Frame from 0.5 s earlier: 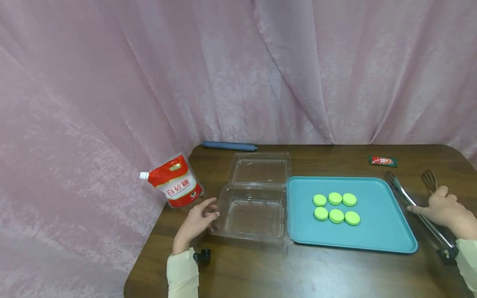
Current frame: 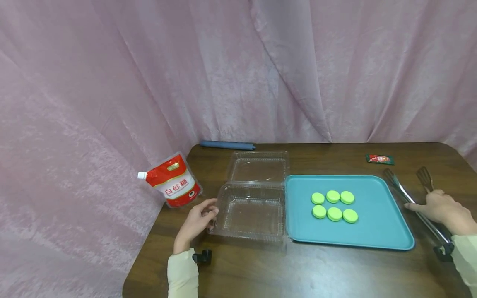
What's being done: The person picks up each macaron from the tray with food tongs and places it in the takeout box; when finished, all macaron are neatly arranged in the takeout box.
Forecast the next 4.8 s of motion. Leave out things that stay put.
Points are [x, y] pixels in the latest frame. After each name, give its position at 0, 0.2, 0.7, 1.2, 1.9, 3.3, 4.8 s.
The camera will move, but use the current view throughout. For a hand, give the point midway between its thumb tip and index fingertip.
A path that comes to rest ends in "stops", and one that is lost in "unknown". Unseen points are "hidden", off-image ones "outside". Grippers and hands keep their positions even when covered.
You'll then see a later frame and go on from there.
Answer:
metal food tongs: [433, 203] [434, 199] [436, 192] [413, 192] [395, 201] [383, 197] [332, 181]
green macaron: [347, 197] [347, 197] [347, 197] [347, 197] [347, 197] [337, 188] [289, 182]

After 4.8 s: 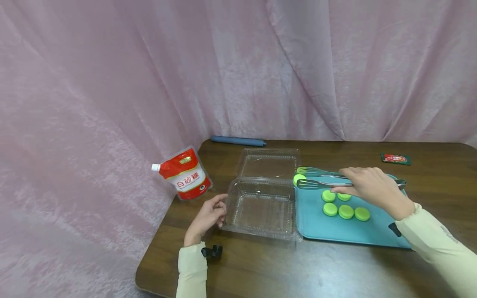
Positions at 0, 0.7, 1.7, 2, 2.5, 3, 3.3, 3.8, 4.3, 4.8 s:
metal food tongs: [344, 180] [305, 180] [278, 189] [276, 189] [284, 186] [309, 178] [325, 179] [359, 184] [392, 195] [389, 199]
green macaron: [300, 180] [268, 185] [250, 198] stops
right hand: [333, 185] [301, 188] [275, 195] [273, 195] [281, 192] [302, 182] [318, 180] [351, 187] [379, 198] [381, 205]

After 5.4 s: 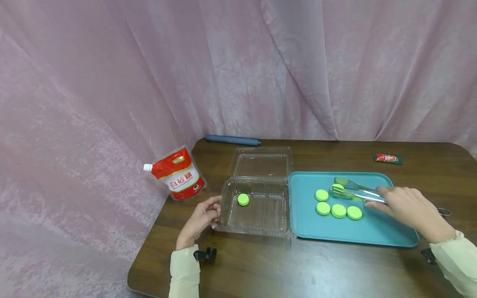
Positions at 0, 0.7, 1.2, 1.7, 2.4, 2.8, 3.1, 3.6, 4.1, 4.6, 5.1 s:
metal food tongs: [377, 197] [358, 188] [342, 186] [320, 185] [297, 191] [292, 193] [291, 194] [290, 193] [298, 190] [326, 187] [349, 190]
green macaron: [338, 190] [318, 178] [302, 178] [281, 179] [261, 189] [260, 195] [259, 197] stops
right hand: [370, 203] [352, 195] [334, 191] [313, 187] [288, 194] [285, 200] [283, 200] [283, 199] [291, 192] [316, 188] [340, 196]

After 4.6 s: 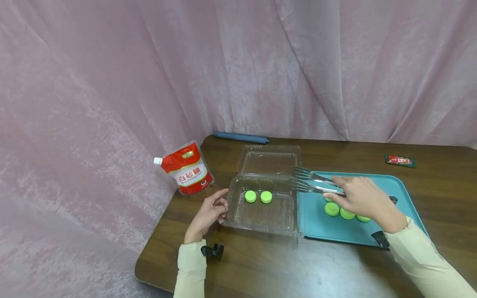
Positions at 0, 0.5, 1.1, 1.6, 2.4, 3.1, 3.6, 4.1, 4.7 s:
metal food tongs: [335, 187] [359, 191] [372, 198] [370, 195] [369, 197] [353, 189] [333, 189] [319, 191] [309, 190]
green macaron: [328, 198] [328, 198] [328, 198] [328, 198] [331, 195] [312, 182] [295, 185] [284, 191] [281, 197]
right hand: [325, 188] [350, 197] [360, 199] [360, 199] [357, 199] [340, 191] [322, 191] [310, 196] [306, 199]

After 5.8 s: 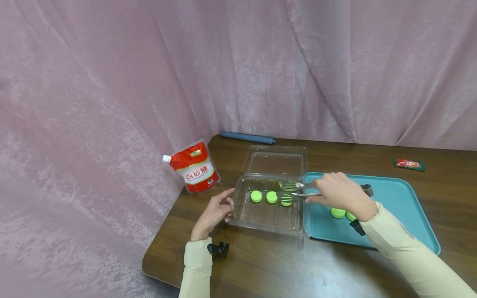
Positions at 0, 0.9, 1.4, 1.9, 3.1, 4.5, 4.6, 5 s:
metal food tongs: [315, 191] [348, 195] [366, 198] [386, 210] [407, 244] [410, 219] [409, 217] [403, 207]
green macaron: [371, 218] [371, 218] [371, 218] [371, 218] [371, 218] [371, 195] [369, 192] [362, 183]
right hand: [311, 200] [336, 198] [354, 201] [375, 212] [397, 245] [396, 221] [395, 219] [386, 206]

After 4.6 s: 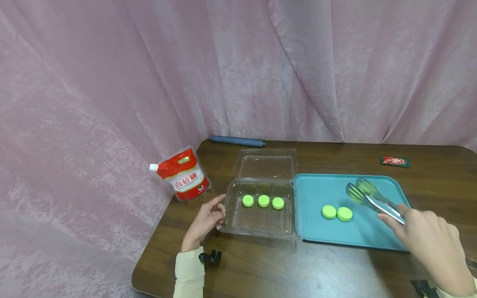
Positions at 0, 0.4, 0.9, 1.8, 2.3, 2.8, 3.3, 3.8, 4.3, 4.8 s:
metal food tongs: [397, 214] [390, 206] [373, 195] [322, 193] [305, 199] [288, 208] [282, 213] [279, 214] [278, 214] [284, 209]
green macaron: [358, 192] [350, 183] [333, 176] [286, 178] [268, 189] [252, 205] [248, 211] [248, 215] stops
right hand: [383, 218] [375, 205] [358, 195] [310, 193] [293, 200] [277, 209] [273, 216] [270, 218] [269, 218] [277, 210]

